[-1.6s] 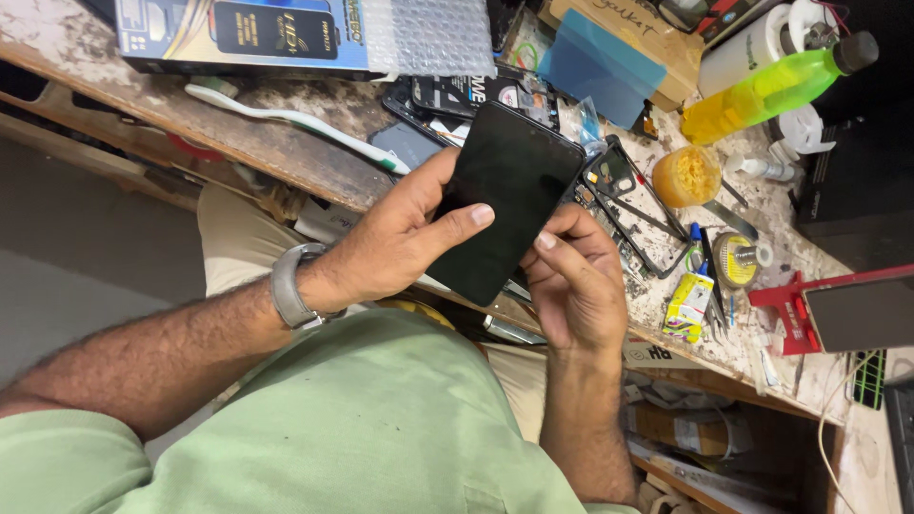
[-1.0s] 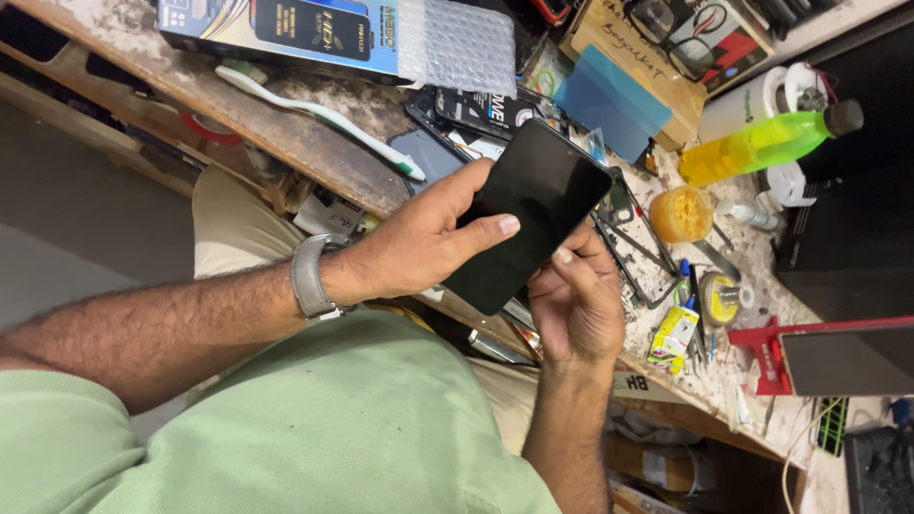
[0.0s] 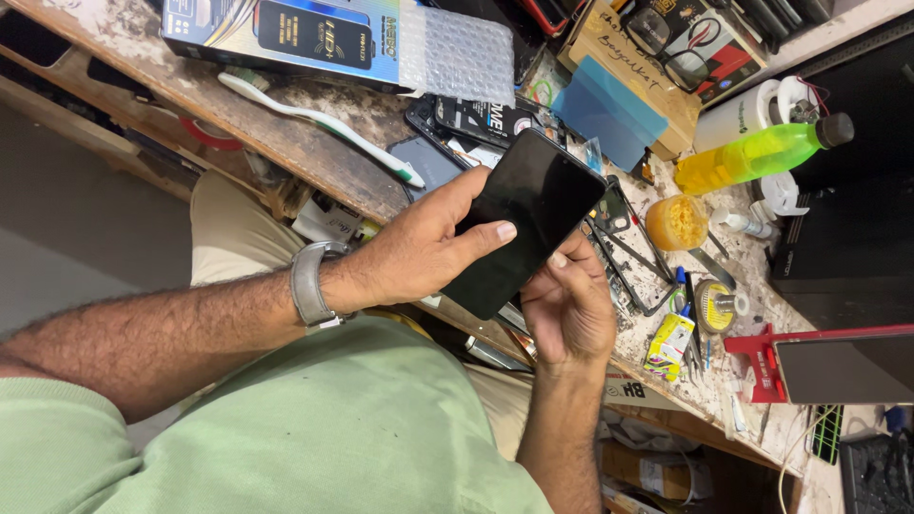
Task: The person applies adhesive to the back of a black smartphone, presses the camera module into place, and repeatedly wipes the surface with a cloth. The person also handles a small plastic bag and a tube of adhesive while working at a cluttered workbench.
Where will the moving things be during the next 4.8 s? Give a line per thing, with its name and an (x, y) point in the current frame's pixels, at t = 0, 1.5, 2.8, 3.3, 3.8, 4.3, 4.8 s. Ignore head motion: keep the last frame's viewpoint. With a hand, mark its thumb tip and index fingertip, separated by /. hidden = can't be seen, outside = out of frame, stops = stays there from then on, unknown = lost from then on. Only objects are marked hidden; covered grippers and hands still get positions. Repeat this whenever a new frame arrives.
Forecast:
black Vivo smartphone: (518, 224) (524, 223) (499, 259) (463, 320) (492, 296) (370, 179) (458, 68)
left hand: (509, 233)/(524, 199) (516, 232)/(528, 200) (486, 279)/(503, 239) (457, 348)/(476, 302) (485, 326)/(500, 267) (380, 183)/(390, 153) (457, 83)/(451, 52)
right hand: (557, 259)/(551, 241) (563, 260)/(557, 243) (510, 315)/(517, 305) (483, 386)/(487, 368) (513, 383)/(524, 347) (591, 297)/(594, 295) (600, 186)/(615, 187)

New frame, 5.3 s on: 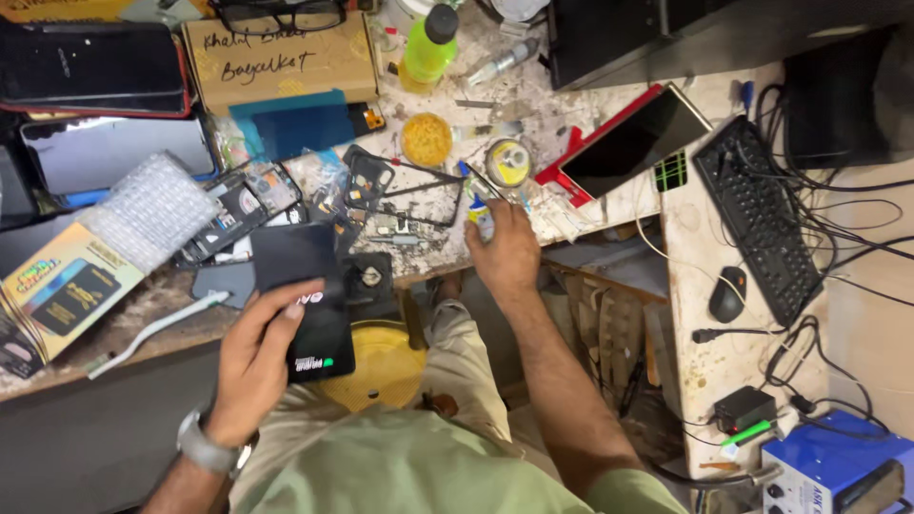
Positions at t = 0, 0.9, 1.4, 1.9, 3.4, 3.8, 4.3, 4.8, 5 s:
black Vivo smartphone: (304, 301) (251, 23) outside (13, 242) outside outside outside outside outside
yellow adhesive tube: (480, 218) (331, 134) (205, 58) (166, 232) (68, 268) (50, 281) outside (240, 177) (332, 206)
blue adhesive tube cap: (464, 168) (464, 168) outside hidden (195, 165) (179, 175) (106, 254) (304, 105) (338, 155)
left hand: (297, 307)/(314, 284) (298, 121)/(266, 54) (127, 1)/outside (71, 259)/(69, 238) outside outside outside outside outside
right hand: (460, 212)/(486, 186) (322, 114)/(337, 56) outside (286, 88)/(267, 57) (37, 178)/(49, 146) (43, 192)/(46, 155) outside (224, 180)/(236, 62) (306, 185)/(307, 98)

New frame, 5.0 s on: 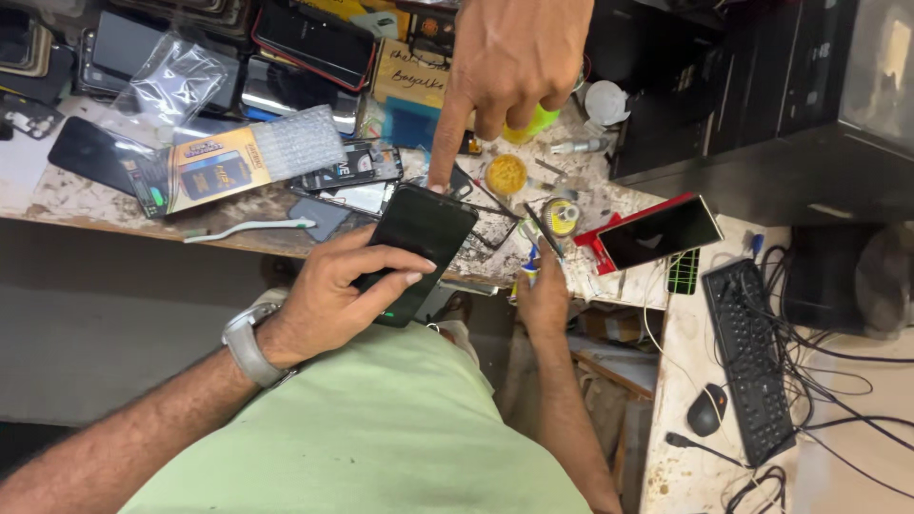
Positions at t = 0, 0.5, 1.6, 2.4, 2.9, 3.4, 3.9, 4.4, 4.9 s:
black Vivo smartphone: (413, 253) (392, 252) (295, 233) (122, 201) (152, 227) (162, 224) (169, 231) (139, 244) (147, 250)
yellow adhesive tube: (526, 278) (522, 247) hidden (384, 231) stops
blue adhesive tube cap: (534, 253) (529, 220) hidden hidden (362, 207) stops
left hand: (411, 277)/(425, 262) (403, 268)/(371, 167) (289, 239)/(278, 189) (123, 210)/(94, 158) (146, 233)/(127, 185) (157, 232)/(141, 178) (159, 238)/(140, 186) (134, 254)/(123, 197) (138, 260)/(120, 200)
right hand: (520, 263)/(546, 226) (516, 225)/(531, 216) (354, 174)/(351, 166) (128, 126)/(141, 28) (199, 151)/(187, 140) (219, 142)/(196, 140) (212, 147)/(205, 143) (212, 153)/(177, 151) (201, 171)/(188, 160)

